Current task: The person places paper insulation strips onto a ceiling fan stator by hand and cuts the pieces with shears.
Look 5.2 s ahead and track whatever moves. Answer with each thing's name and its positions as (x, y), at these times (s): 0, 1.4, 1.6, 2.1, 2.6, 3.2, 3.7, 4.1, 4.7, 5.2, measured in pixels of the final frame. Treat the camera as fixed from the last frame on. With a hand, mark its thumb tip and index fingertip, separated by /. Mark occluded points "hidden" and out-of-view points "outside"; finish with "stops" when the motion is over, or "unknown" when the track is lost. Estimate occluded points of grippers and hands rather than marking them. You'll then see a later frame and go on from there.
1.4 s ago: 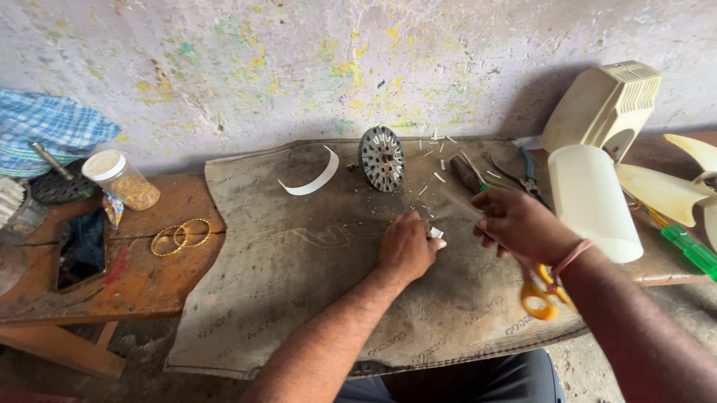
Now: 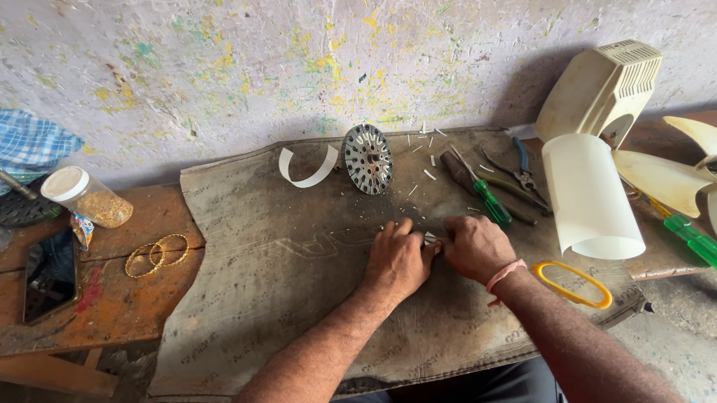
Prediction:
yellow-handled shears: (527, 272) (535, 260) (529, 259) (522, 255) (534, 268) (568, 280) (457, 185) (460, 179) (456, 174) (456, 174)
small white paper piece: (430, 238) (428, 240) (427, 238) (425, 236) (428, 241) (432, 239) (430, 241) (415, 205) (394, 157) (398, 139)
left hand: (436, 249)/(419, 249) (408, 248)/(421, 212) (404, 250)/(424, 211) (402, 248)/(416, 218) (404, 252)/(420, 229) (426, 239)/(425, 221) (430, 242)/(428, 240) (404, 234)/(386, 239) (398, 163)/(393, 130) (394, 147)/(392, 140)
right hand: (439, 241)/(453, 242) (455, 254)/(437, 239) (453, 258)/(433, 237) (450, 262)/(429, 235) (456, 274)/(437, 247) (489, 264)/(473, 247) (465, 231)/(447, 218) (475, 232)/(464, 219) (402, 160)/(400, 154) (404, 144)/(404, 137)

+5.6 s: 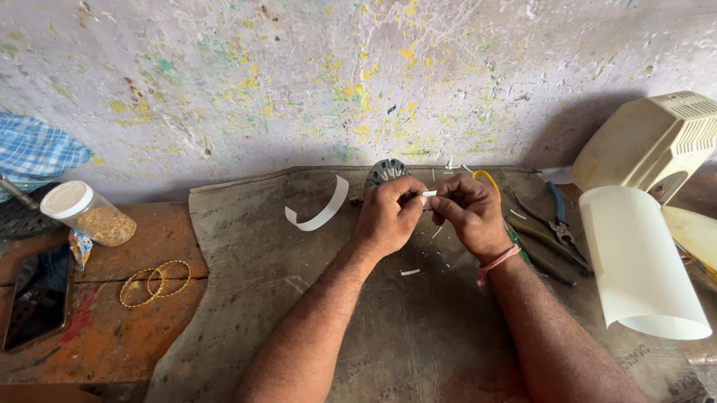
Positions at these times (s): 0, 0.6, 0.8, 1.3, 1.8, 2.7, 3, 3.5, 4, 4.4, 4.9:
ceiling fan stator: (388, 182) (388, 182) (388, 182) (388, 182) (388, 182) (393, 197) (402, 199) (412, 201) stops
small white paper piece: (429, 196) (427, 208) (426, 210) (418, 205) (416, 206) stops
left hand: (421, 198)/(423, 196) (422, 213)/(420, 210) (421, 211)/(416, 210) (409, 205)/(409, 205) (408, 205)/(408, 206) (365, 172)/(378, 157) (385, 177)/(399, 163) (396, 186)/(412, 174) stops
right hand: (436, 201)/(437, 196) (432, 213)/(437, 212) (427, 214)/(432, 209) (417, 218)/(420, 199) (416, 217)/(417, 205) (414, 219)/(419, 208) (417, 216)/(420, 204) (413, 214)/(417, 206) (416, 210)/(420, 206) (412, 213)/(417, 211) (411, 217)/(418, 205)

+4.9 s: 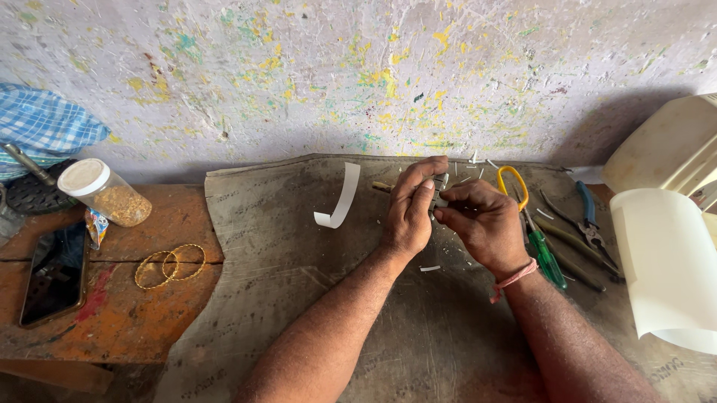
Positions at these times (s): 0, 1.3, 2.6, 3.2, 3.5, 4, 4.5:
ceiling fan stator: (436, 195) (434, 196) (439, 194) (453, 192) (459, 193) (457, 187) (450, 185)
left hand: (428, 182)/(443, 168) (425, 179)/(440, 166) (430, 180)/(445, 166) (478, 209)/(448, 152) (471, 221)/(448, 192) (455, 202)/(442, 187) (446, 189)/(439, 174)
right hand: (438, 213)/(446, 200) (442, 211)/(446, 202) (439, 207)/(446, 203) (452, 240)/(461, 162) (457, 239)/(464, 166) (446, 228)/(467, 152) (430, 222)/(463, 149)

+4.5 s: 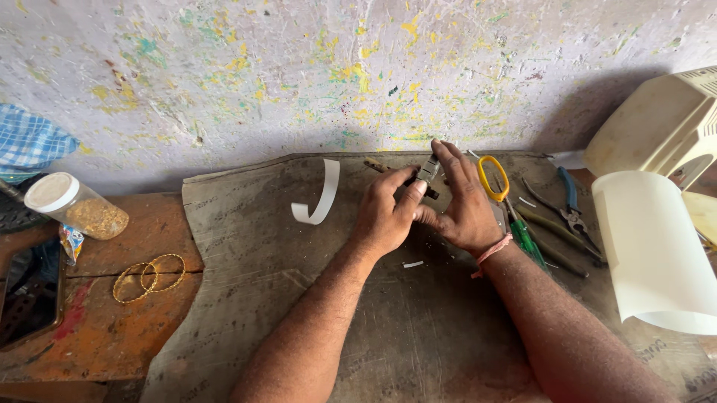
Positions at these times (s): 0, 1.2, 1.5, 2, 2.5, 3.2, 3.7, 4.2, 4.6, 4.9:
ceiling fan stator: (426, 179) (420, 178) (421, 179) (396, 178) (393, 180) (395, 180) (393, 179) stops
left hand: (422, 183)/(416, 168) (411, 178)/(409, 176) (412, 177)/(408, 174) (390, 167)/(382, 164) (387, 163)/(378, 179) (388, 165)/(377, 178) (396, 203)/(380, 203) (391, 182)/(374, 187) (393, 172)/(380, 187) (399, 172)/(382, 186)
right hand: (407, 218)/(437, 142) (427, 202)/(425, 178) (430, 205)/(426, 179) (412, 212)/(415, 174) (410, 221)/(410, 175) (409, 222)/(410, 175) (427, 199)/(435, 172) (428, 201)/(435, 177) (425, 204)/(432, 182) (424, 203)/(431, 182)

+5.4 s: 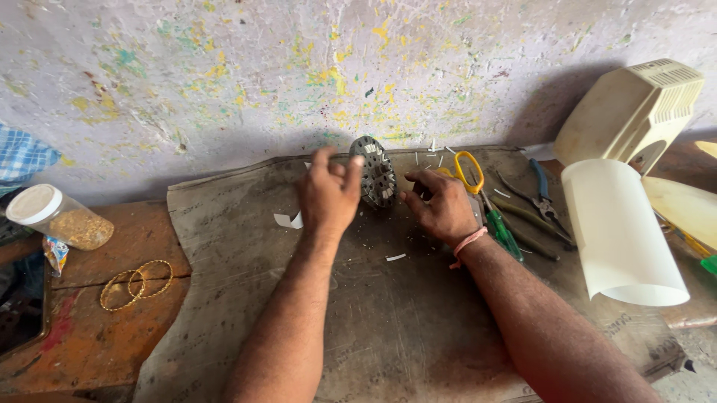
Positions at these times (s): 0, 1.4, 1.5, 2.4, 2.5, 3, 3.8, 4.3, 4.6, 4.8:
yellow-handled shears: (474, 205) (465, 195) (474, 193) (518, 312) (518, 326) (523, 324) (445, 245) (455, 244) stops
long curled white paper strip: (296, 217) (285, 178) (293, 166) (303, 178) (309, 173) (301, 183) (390, 123) (436, 140) (442, 136) (436, 138)
left hand: (357, 160)/(336, 150) (334, 211)/(325, 211) (334, 210)/(325, 210) (336, 211)/(326, 210) (337, 211)/(327, 210) (333, 212)/(321, 212) (365, 131)/(364, 114) (413, 143)/(413, 129) stops
right hand: (403, 195)/(408, 177) (453, 191)/(472, 157) (460, 170)/(486, 138) (556, 370)/(555, 339) (548, 400)/(533, 351) (525, 373)/(532, 345) (469, 305)/(451, 241) (467, 303)/(454, 246) (461, 301)/(452, 247) (460, 302)/(451, 246)

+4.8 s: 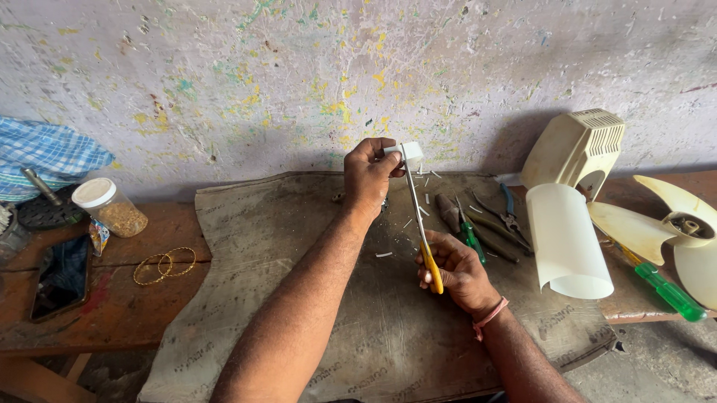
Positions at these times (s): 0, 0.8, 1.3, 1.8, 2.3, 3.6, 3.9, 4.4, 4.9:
yellow-handled shears: (420, 226) (421, 226) (422, 227) (422, 227) (422, 228) (441, 223) (445, 231) stops
long curled white paper strip: (410, 150) (414, 151) (415, 151) (414, 149) (412, 151) (420, 190) stops
left hand: (396, 154)/(395, 145) (397, 156)/(397, 147) (398, 156)/(398, 147) (398, 156)/(397, 148) (397, 157)/(395, 148) (403, 259)/(405, 251) (405, 262)/(404, 242) (403, 266)/(401, 254) (399, 267)/(399, 263)
right hand: (425, 273)/(422, 234) (426, 272)/(422, 235) (426, 273)/(422, 236) (426, 271)/(423, 237) (427, 271)/(423, 237) (442, 244)/(442, 239) (419, 264)/(416, 257) (415, 267)/(411, 262) (416, 269)/(413, 266)

